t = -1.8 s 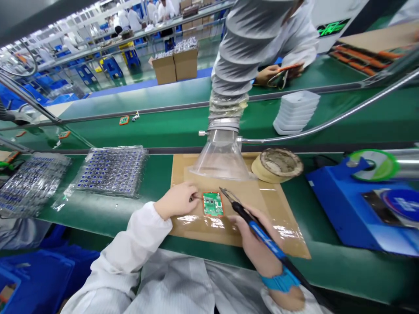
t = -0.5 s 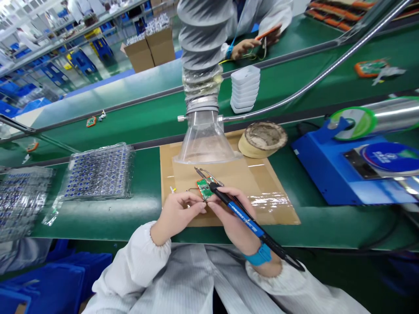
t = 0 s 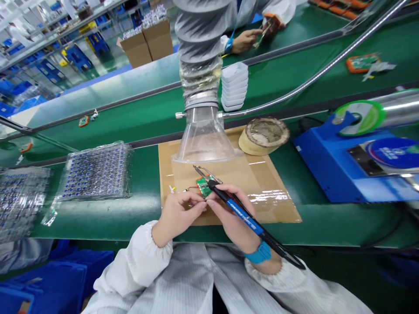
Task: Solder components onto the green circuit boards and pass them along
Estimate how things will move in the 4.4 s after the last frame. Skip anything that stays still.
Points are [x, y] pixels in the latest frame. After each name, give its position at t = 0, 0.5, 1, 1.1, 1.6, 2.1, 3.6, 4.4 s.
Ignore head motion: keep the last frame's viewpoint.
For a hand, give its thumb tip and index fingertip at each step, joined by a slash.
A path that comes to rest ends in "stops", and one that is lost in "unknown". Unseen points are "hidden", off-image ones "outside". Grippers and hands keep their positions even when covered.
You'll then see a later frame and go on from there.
blue and black soldering iron: [236, 209] [238, 200] [233, 203] [241, 202] [258, 213] [250, 215] [295, 205] [286, 207]
green circuit board in orange case: [207, 187] [207, 187] [207, 187] [208, 188] [213, 191] [214, 192] [214, 192] [187, 190]
left hand: [207, 203]/[205, 208] [205, 203]/[204, 208] [204, 199]/[203, 205] [200, 195]/[200, 201] [195, 190]/[195, 195] [195, 190]/[196, 196] [195, 190]/[196, 196] [179, 185]/[174, 187]
right hand: [209, 200]/[217, 190] [211, 195]/[217, 186] [209, 194]/[216, 187] [216, 191]/[223, 185] [234, 206]/[235, 202] [227, 205]/[228, 202] [268, 192]/[274, 189] [261, 192]/[266, 184]

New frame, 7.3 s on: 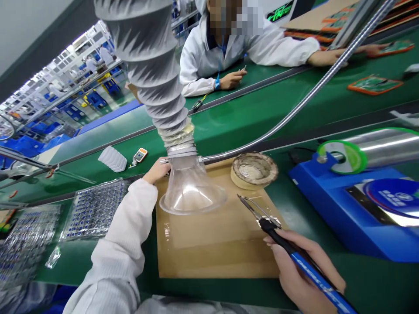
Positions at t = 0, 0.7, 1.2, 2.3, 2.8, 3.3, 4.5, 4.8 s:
blue and black soldering iron: [302, 262] [252, 257] [216, 267] [213, 259] [215, 261] [214, 258] [238, 271] [237, 272]
green circuit board in orange case: hidden [190, 239] [180, 253] [178, 253] [180, 247] [183, 243] [185, 237] [184, 237]
right hand: [269, 244]/[274, 234] [228, 241]/[229, 227] [201, 256]/[197, 237] [194, 253]/[196, 241] [193, 250]/[196, 240] [200, 249]/[199, 234] [218, 262]/[216, 256] [217, 261]/[216, 257]

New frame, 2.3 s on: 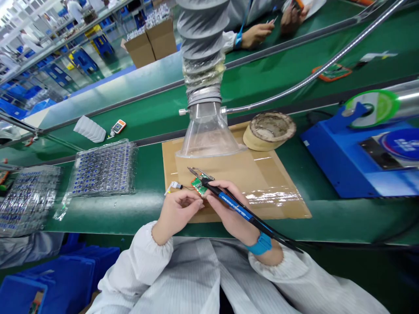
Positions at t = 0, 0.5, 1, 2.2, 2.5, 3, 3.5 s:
blue and black soldering iron: [227, 199] [226, 202] [223, 203] [247, 208] [247, 209] [248, 210] [269, 206]
green circuit board in orange case: [202, 186] [201, 185] [205, 189] [213, 192] stops
left hand: [207, 202]/[202, 204] [204, 200]/[202, 205] [191, 192]/[192, 196] [193, 194]/[193, 199] stops
right hand: [208, 195]/[210, 186] [205, 195]/[208, 187] [209, 197]/[209, 185] [227, 205]/[226, 200] [227, 204]/[226, 200] [228, 205]/[227, 201] [247, 199]/[247, 196]

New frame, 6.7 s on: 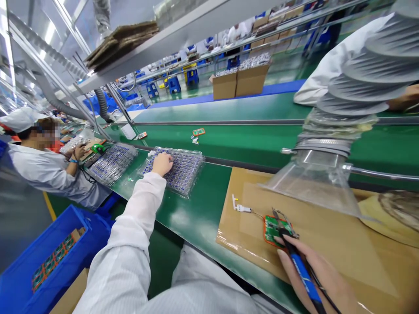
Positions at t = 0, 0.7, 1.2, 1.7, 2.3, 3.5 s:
blue and black soldering iron: [300, 266] [316, 263] [333, 269] [325, 258] [337, 268] [359, 299]
green circuit board in orange case: [277, 229] [295, 224] [310, 226] [300, 221] [297, 223] [293, 226]
left hand: [172, 163]/[172, 162] [261, 232]/[247, 229] [279, 248]/[271, 247] [275, 237]/[270, 240] [274, 227]/[270, 231] [267, 223]/[262, 226]
right hand: [278, 253]/[280, 235] [282, 244]/[293, 235] [291, 240]/[301, 235] [287, 235]/[297, 229] [300, 238]/[311, 234] [314, 264]/[317, 257]

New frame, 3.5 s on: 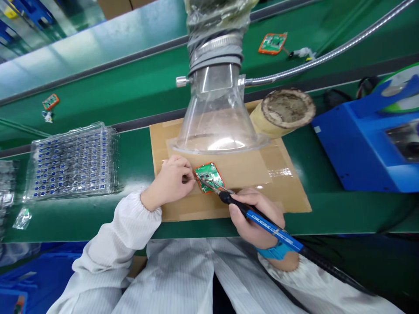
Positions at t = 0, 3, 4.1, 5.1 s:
blue and black soldering iron: [259, 220] [282, 195] [224, 207] [235, 206]
green circuit board in orange case: [209, 177] [59, 97] stops
green circuit board in orange case: [272, 43] [175, 101] [185, 200] [205, 196]
left hand: [193, 179]/[190, 186] [161, 129]/[157, 137] [60, 167]/[67, 166] [205, 198]/[200, 198]
right hand: [229, 204]/[230, 200] [260, 184]/[264, 172] [209, 199]/[206, 182] [206, 197]/[213, 181]

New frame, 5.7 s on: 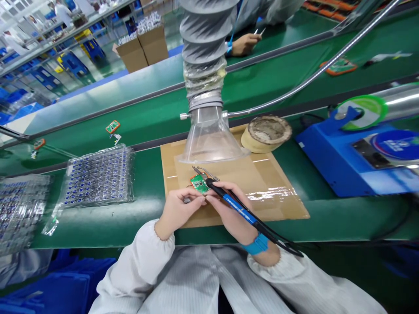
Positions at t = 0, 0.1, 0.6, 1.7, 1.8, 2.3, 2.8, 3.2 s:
blue and black soldering iron: [232, 203] [232, 203] [250, 204] [244, 209] [244, 209] [245, 208] [244, 208] [250, 208]
left hand: [208, 199]/[205, 202] [208, 199]/[205, 203] [190, 187]/[190, 191] stops
right hand: [208, 195]/[213, 186] [208, 196]/[212, 187] [225, 192]/[227, 186] [220, 200]/[223, 199] [220, 199]/[223, 198] [221, 199]/[223, 198] [220, 199]/[223, 198] [225, 200]/[227, 197]

